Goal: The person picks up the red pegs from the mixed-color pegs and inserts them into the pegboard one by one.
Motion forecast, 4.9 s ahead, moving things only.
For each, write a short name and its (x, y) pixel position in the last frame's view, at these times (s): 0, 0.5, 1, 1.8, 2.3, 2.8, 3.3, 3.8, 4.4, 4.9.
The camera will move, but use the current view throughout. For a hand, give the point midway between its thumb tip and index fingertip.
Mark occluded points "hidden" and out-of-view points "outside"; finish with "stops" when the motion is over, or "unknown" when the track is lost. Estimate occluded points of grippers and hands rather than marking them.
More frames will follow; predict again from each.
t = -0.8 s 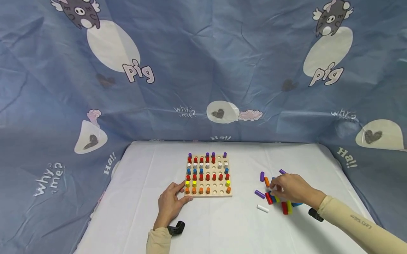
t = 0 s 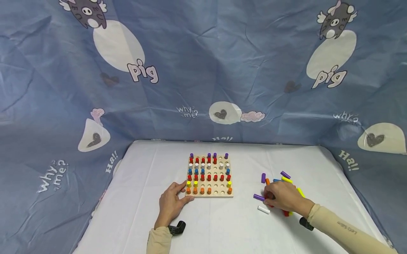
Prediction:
red peg: (268, 197) (267, 196) (262, 183) (241, 163) (229, 157) (222, 160) stops
right hand: (261, 200) (259, 200) (257, 186) (237, 162) (225, 157) (217, 158) (216, 159) (216, 160) (219, 158) (237, 158)

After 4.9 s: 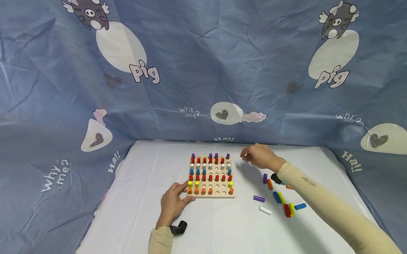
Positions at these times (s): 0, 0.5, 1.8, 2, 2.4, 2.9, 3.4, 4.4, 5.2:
red peg: (287, 210) (287, 210) (286, 210) (286, 210) (285, 210) (280, 198) (264, 181) (232, 159) (228, 160)
right hand: (238, 159) (261, 179) (276, 210) (277, 209) (276, 208) (272, 198) (257, 176) (229, 158) (225, 159)

